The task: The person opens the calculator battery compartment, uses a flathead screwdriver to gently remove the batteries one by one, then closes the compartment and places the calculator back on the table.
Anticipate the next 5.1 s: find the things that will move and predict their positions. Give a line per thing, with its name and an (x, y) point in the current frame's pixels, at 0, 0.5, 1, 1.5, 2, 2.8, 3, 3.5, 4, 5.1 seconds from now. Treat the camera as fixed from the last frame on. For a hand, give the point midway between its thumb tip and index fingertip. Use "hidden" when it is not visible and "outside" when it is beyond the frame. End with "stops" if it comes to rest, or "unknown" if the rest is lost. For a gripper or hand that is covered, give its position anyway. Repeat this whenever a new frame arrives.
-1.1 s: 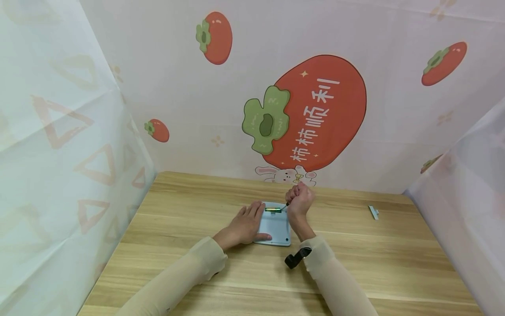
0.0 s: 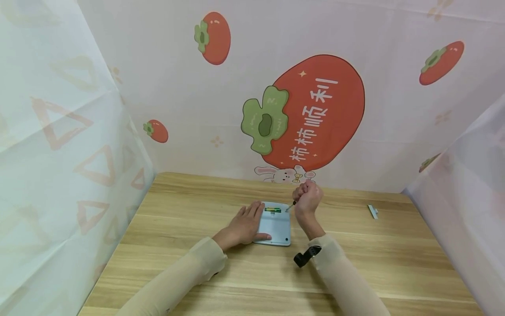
yellow-handled screwdriver: (296, 201) (307, 203) (323, 208) (341, 217) (358, 226) hidden hidden hidden hidden (372, 229)
right hand: (305, 186) (315, 185) (328, 187) (341, 192) (355, 195) (364, 203) (366, 204) (362, 208) (357, 213) (350, 215)

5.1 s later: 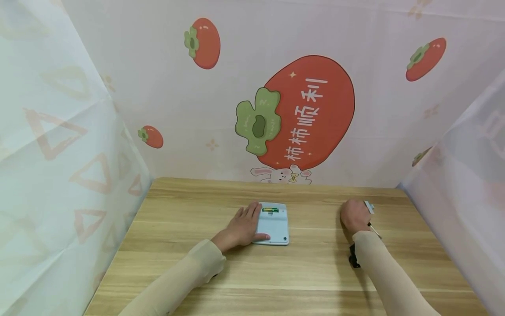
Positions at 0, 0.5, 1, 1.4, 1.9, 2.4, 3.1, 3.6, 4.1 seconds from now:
right hand: (347, 212) (351, 207) (352, 205) (350, 206) (345, 206) (341, 201) (334, 192) unknown

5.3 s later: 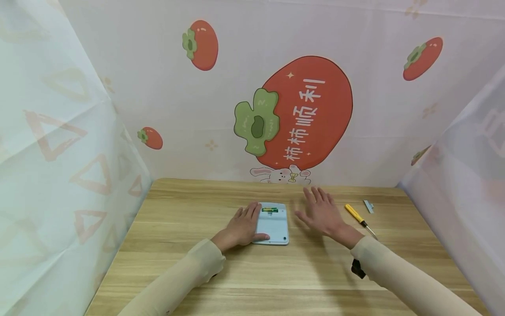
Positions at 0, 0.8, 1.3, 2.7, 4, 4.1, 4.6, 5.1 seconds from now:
right hand: (297, 201) (281, 208) (275, 211) (264, 213) (267, 211) (267, 212) (264, 210) (262, 211)

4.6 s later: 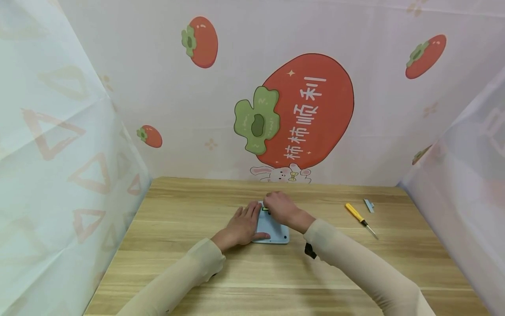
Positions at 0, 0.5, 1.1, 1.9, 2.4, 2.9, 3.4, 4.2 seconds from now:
green and gold battery: (266, 209) hidden hidden (270, 200) (274, 199) (279, 196) (291, 193) (312, 190)
right hand: (264, 209) (262, 210) (263, 210) (265, 203) (269, 199) (273, 196) (286, 191) (307, 188)

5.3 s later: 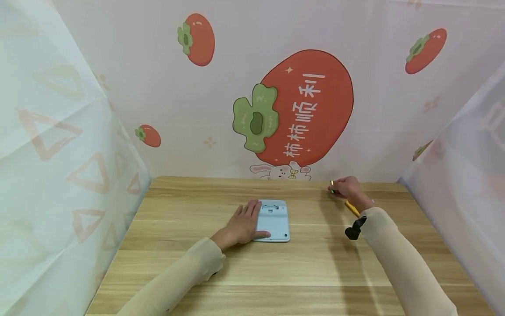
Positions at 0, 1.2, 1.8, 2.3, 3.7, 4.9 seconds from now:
right hand: (328, 186) (334, 193) (333, 195) (332, 196) (341, 189) unknown

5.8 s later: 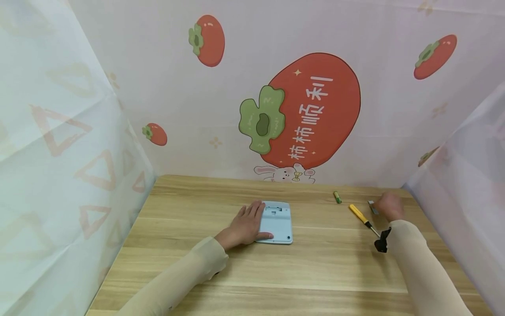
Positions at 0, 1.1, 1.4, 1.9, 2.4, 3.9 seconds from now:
light blue battery cover: (373, 207) (372, 206) (372, 205) (370, 204) (364, 201) (343, 200)
right hand: (375, 209) (373, 208) (371, 206) (368, 205) (361, 202) (340, 200)

